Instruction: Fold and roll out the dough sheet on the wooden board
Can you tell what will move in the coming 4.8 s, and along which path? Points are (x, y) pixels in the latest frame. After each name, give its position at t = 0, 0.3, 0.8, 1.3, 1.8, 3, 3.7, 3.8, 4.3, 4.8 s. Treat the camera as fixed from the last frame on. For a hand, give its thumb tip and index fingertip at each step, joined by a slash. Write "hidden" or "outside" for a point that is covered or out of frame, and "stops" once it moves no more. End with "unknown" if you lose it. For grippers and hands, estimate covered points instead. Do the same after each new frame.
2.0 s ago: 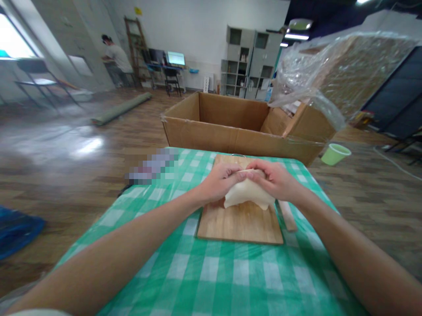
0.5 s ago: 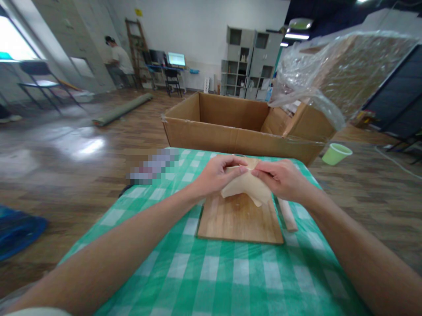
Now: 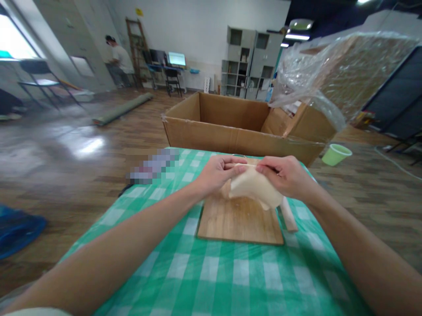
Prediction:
pale dough sheet: (253, 185) (253, 185) (251, 183) (250, 193) (239, 184) (247, 185) (241, 184) (241, 185) (243, 198) (242, 194)
left hand: (249, 169)/(248, 165) (246, 167)/(245, 165) (242, 158)/(244, 158) (246, 165)/(242, 180) (234, 153)/(226, 171) (249, 156)/(248, 163) (234, 140)/(231, 144) (239, 144)/(239, 156) (241, 164)/(234, 180) (238, 179)/(238, 168)
right hand: (257, 169)/(258, 178) (256, 169)/(256, 177) (253, 168)/(252, 175) (245, 175)/(253, 185) (248, 174)/(255, 185) (248, 168)/(250, 181) (248, 163)/(248, 177) (247, 164)/(248, 176) (249, 185)/(251, 184) (249, 174)/(244, 165)

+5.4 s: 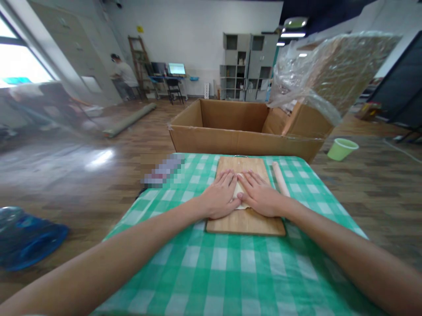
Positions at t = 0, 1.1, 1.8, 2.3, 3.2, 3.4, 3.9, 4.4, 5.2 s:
left hand: (241, 200)/(239, 179) (243, 186)/(237, 175) (247, 192)/(247, 173) (238, 195)/(238, 179) (221, 176)/(220, 162) (226, 179)/(225, 164) (248, 183)/(243, 173) (247, 194)/(246, 178) (251, 193)/(245, 174)
right hand: (238, 196)/(238, 177) (240, 189)/(240, 175) (237, 184)/(239, 171) (237, 198)/(234, 179) (227, 188)/(227, 173) (225, 190)/(227, 175) (241, 189)/(245, 172) (287, 192)/(296, 195) (260, 184)/(253, 181)

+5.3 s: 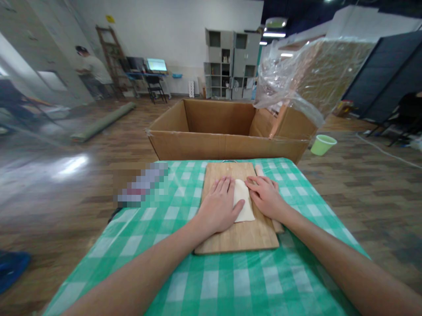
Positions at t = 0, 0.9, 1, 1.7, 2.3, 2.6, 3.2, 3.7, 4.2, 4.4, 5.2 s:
wooden rolling pin: (269, 197) (274, 197) (276, 197) (234, 192) (232, 180) (232, 177) (232, 183) (233, 187) (231, 182) (230, 179) (234, 186)
left hand: (244, 202)/(235, 181) (225, 190)/(224, 180) (216, 184)/(218, 177) (228, 191)/(222, 178) (224, 171)/(227, 167) (224, 167)/(227, 164) (223, 178)/(225, 171) (223, 178)/(219, 169) (221, 171)/(220, 164) (221, 168)/(223, 164) (225, 180)/(218, 173)
right hand: (252, 191)/(244, 187) (267, 192)/(272, 184) (270, 197)/(275, 196) (240, 188)/(237, 182) (236, 166)/(235, 168) (237, 167)/(234, 164) (237, 176)/(235, 172) (238, 178)/(238, 173) (232, 171)/(236, 170) (231, 171)/(235, 168) (241, 175)/(239, 172)

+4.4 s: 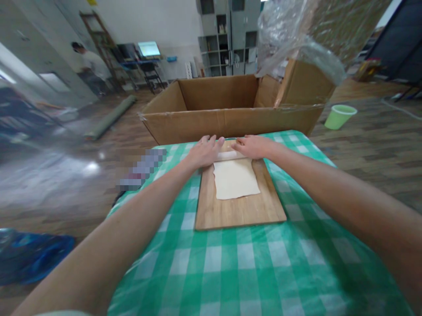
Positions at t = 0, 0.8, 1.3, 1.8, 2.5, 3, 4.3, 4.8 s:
wooden rolling pin: (229, 155) (234, 161) (233, 156) (232, 158) (233, 162) (231, 156) (236, 158) (237, 169)
left hand: (220, 147)/(223, 142) (224, 157)/(216, 151) (223, 151)/(219, 149) (222, 153)/(221, 147) (224, 155)/(220, 154) (224, 151)/(222, 147) (230, 149)/(223, 155) (234, 176)/(223, 158)
right hand: (231, 148)/(237, 146) (241, 150)/(240, 149) (234, 145)/(234, 141) (236, 147)/(234, 145) (238, 154)/(240, 155) (234, 147)/(234, 144) (240, 147)/(241, 149) (248, 170)/(245, 157)

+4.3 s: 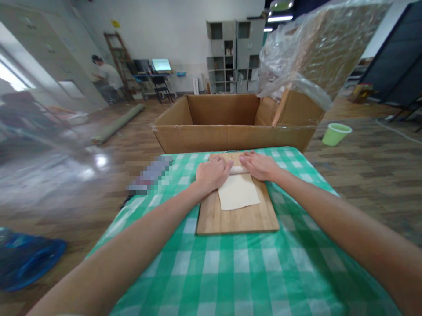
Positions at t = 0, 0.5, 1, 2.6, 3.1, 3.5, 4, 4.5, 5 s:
wooden rolling pin: (237, 169) (237, 180) (243, 193) (239, 205) (242, 185) (241, 181) (243, 201) (244, 213) (242, 213)
left hand: (232, 161)/(225, 166) (234, 186)/(225, 169) (236, 191)/(229, 195) (245, 225)/(232, 195) (244, 183)/(233, 172) (237, 174)/(232, 170) (240, 219)/(233, 190) (234, 254)/(236, 214) (236, 257)/(237, 214)
right hand: (241, 160)/(241, 161) (247, 181)/(245, 169) (256, 219)/(252, 186) (254, 245)/(253, 198) (244, 187)/(240, 175) unknown

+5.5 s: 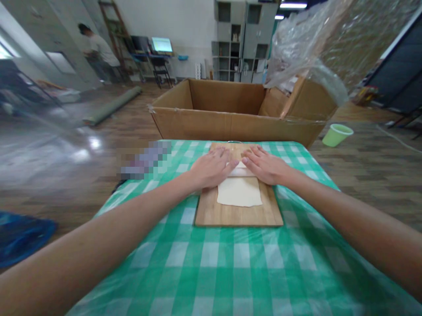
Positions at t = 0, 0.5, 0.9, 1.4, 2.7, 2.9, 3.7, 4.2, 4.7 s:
wooden rolling pin: (239, 172) (238, 170) (241, 186) (238, 180) (234, 158) (234, 159) (236, 170) (234, 162) (235, 161)
left hand: (234, 166)/(235, 162) (233, 164)/(235, 159) (243, 202)/(234, 175) (241, 186)/(230, 165) (225, 139)/(228, 133) (225, 144)/(229, 137) (233, 162)/(230, 157) (230, 148)/(232, 142) (228, 149)/(231, 142)
right hand: (244, 164)/(240, 160) (242, 162)/(239, 154) (248, 193)/(251, 168) (244, 181)/(247, 165) (237, 135)/(241, 144) (237, 144)/(236, 142) (241, 163)/(242, 158) (237, 149)/(237, 148) (237, 150)/(235, 147)

